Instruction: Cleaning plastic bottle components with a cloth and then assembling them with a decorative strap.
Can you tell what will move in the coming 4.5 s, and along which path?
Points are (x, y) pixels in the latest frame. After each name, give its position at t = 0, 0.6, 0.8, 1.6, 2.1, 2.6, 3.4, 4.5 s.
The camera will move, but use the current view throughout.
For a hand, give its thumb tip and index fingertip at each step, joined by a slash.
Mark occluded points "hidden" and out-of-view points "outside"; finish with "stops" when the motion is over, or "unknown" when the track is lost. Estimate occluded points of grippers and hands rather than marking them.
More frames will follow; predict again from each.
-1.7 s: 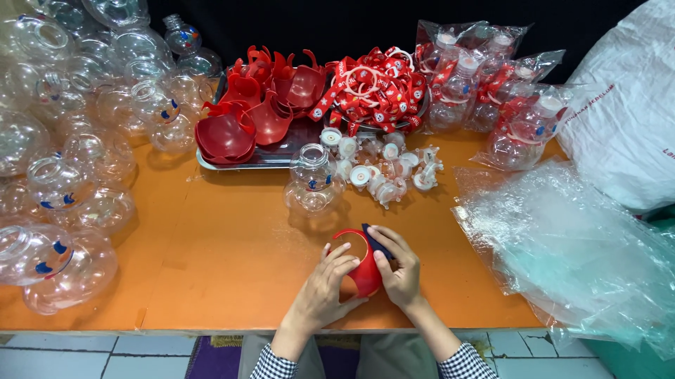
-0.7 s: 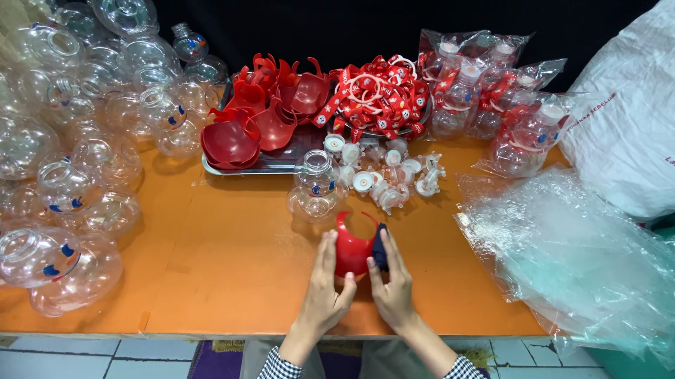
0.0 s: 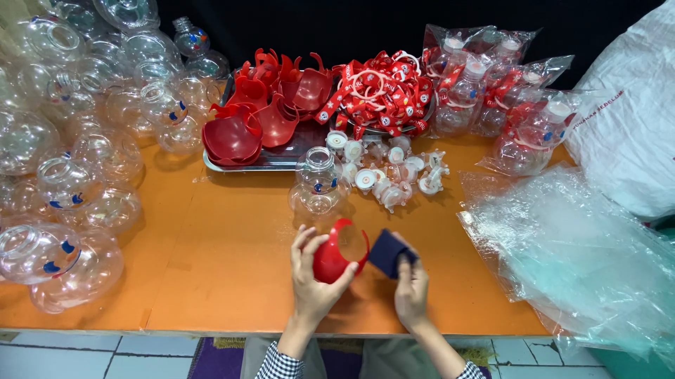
dark blue cloth: (390, 254) (354, 255) (365, 234) (350, 255) (334, 265) (407, 222) (333, 285) (336, 273)
left hand: (353, 264)/(327, 238) (355, 272)/(337, 245) (365, 274)/(337, 245) (354, 275)/(335, 247) (343, 270)/(331, 242) (347, 267)/(320, 230) (304, 253)/(320, 244) (314, 255)/(321, 240)
right hand: (403, 258)/(396, 239) (365, 268)/(350, 248) (370, 242)/(363, 221) (361, 266)/(344, 251) (345, 274)/(329, 259) (421, 223)/(419, 215) (330, 299)/(329, 273) (348, 294)/(330, 270)

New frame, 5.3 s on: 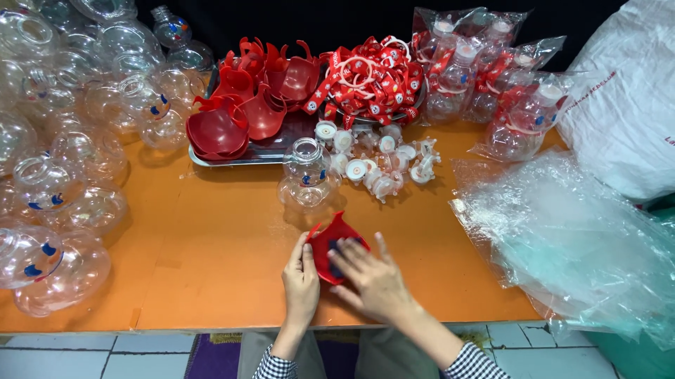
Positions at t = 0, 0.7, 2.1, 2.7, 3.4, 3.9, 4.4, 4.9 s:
red plastic shell: (332, 245) (335, 254) (337, 247) (338, 244) (329, 250) (341, 240) (337, 246) (335, 261)
dark blue cloth: (341, 258) (354, 258) (351, 255) (346, 255) (354, 259) (336, 266) (347, 260) (356, 261)
left hand: (308, 247)/(310, 233) (315, 247)/(319, 230) (317, 247)/(321, 231) (320, 249)/(323, 232) (305, 241)/(313, 225) (355, 283)/(321, 229) (366, 295)/(319, 227) (367, 290)/(318, 234)
right hand: (331, 289)/(330, 252) (346, 284)/(342, 253) (349, 294)/(338, 252) (345, 301)/(338, 250) (367, 269)/(343, 260) (346, 278)/(334, 260) (352, 276)/(340, 259) (363, 275)/(355, 254)

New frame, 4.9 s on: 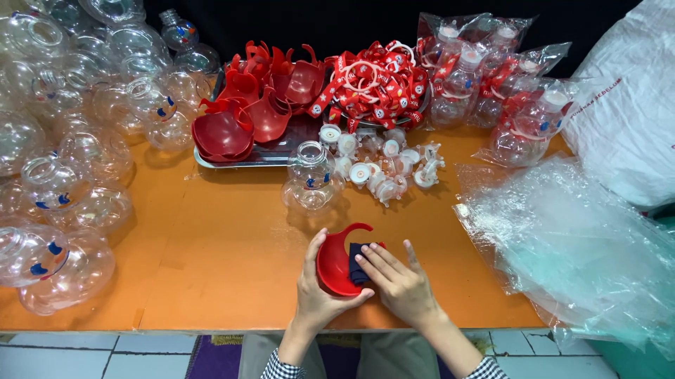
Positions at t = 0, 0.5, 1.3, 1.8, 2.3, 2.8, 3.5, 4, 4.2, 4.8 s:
dark blue cloth: (360, 263) (366, 277) (339, 275) (331, 270) (332, 281) (335, 276) (348, 252) (349, 260) (344, 251) (345, 271)
right hand: (367, 278)/(358, 257) (389, 282)/(367, 275) (357, 293)/(335, 266) (350, 309)/(334, 255) (364, 296)/(332, 275) (377, 292)/(331, 269) (346, 282)/(346, 243) (341, 297)/(340, 250) (328, 303)/(336, 243) (360, 295)/(337, 261)

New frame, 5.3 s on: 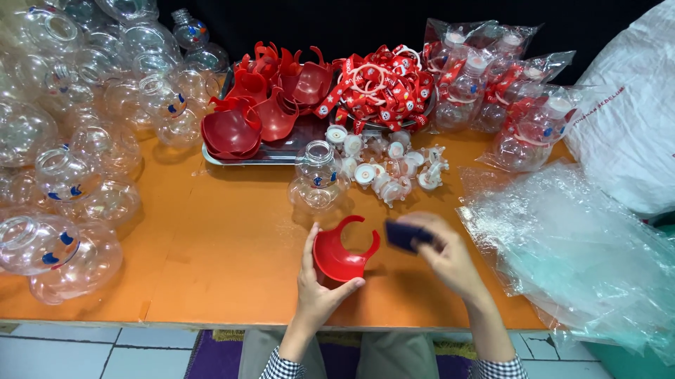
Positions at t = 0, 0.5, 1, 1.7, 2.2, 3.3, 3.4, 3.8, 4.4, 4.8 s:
red plastic shell: (339, 255) (339, 256) (350, 261) (426, 176) (371, 185) (341, 198) stops
dark blue cloth: (406, 236) (409, 205) (416, 208) stops
clear duck-face bottle: (319, 179) (319, 179) (319, 179) (320, 179) (351, 236) (354, 236) stops
left hand: (362, 282)/(314, 228) (363, 282)/(315, 230) (371, 302)/(331, 245) (333, 203)/(300, 169) (351, 273)/(327, 194) (357, 271)/(344, 207) (357, 272)/(344, 208) (361, 266)/(341, 207) (361, 266)/(342, 210) (361, 260)/(340, 212)
right hand: (416, 244)/(400, 221) (386, 225)/(401, 204) (373, 244)/(362, 236) (457, 193)/(461, 179) (400, 185)/(396, 172) (369, 201)/(351, 188) (366, 199)/(351, 185) (358, 200)/(360, 179) (364, 200)/(362, 181) (365, 200)/(361, 181)

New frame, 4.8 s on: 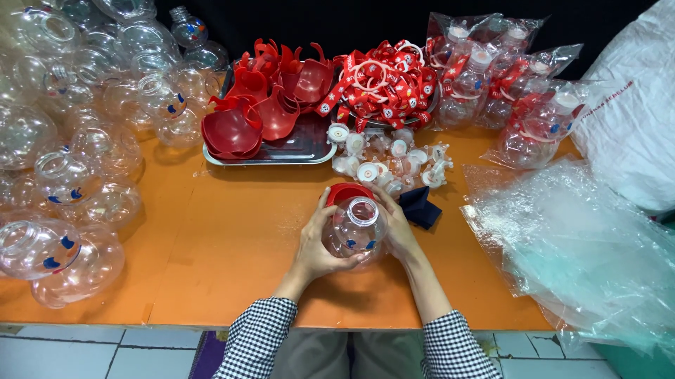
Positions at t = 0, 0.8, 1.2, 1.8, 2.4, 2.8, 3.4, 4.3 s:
red plastic shell: (348, 195) (345, 198) (343, 197) (341, 197) (345, 197) (344, 198) (343, 202) (341, 216)
clear duck-face bottle: (356, 231) (356, 232) (354, 233) (352, 232) (354, 232) (353, 233) (355, 235) (349, 217)
left hand: (365, 260)/(343, 212) (365, 259)/(342, 216) (363, 262)/(339, 214) (364, 258)/(338, 215) (361, 257)/(336, 218) (361, 257)/(335, 220) (362, 260)/(338, 226) (340, 232)/(324, 228)
right hand: (368, 199)/(364, 180) (366, 205)/(364, 187) (366, 205)/(364, 185) (373, 206)/(364, 193) (371, 204)/(366, 191) (372, 205)/(367, 196) (370, 206)/(367, 201) (373, 208)/(367, 217)

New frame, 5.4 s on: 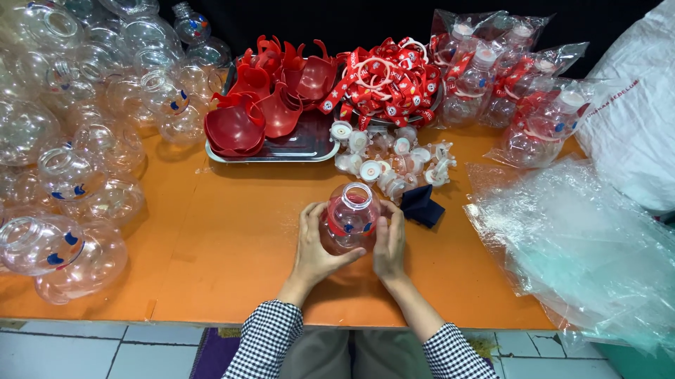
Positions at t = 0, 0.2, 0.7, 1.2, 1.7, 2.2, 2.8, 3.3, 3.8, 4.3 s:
white bottle cap: (404, 164) (404, 164) (404, 155) (403, 144) (366, 181) (361, 183) (360, 186) (359, 187) (357, 188) (353, 188)
left hand: (365, 254)/(329, 204) (365, 252)/(329, 202) (365, 249)/(328, 202) (351, 245)/(316, 206) (379, 213)/(349, 168) (373, 213)/(357, 178) stops
right hand: (384, 218)/(382, 200) (399, 191)/(391, 193) (368, 181)/(378, 161) (405, 154)/(413, 139) (377, 197)/(354, 161) (372, 199)/(356, 185) (365, 202)/(356, 183) (367, 203)/(354, 162) (345, 196)/(366, 184) (349, 201)/(340, 182)

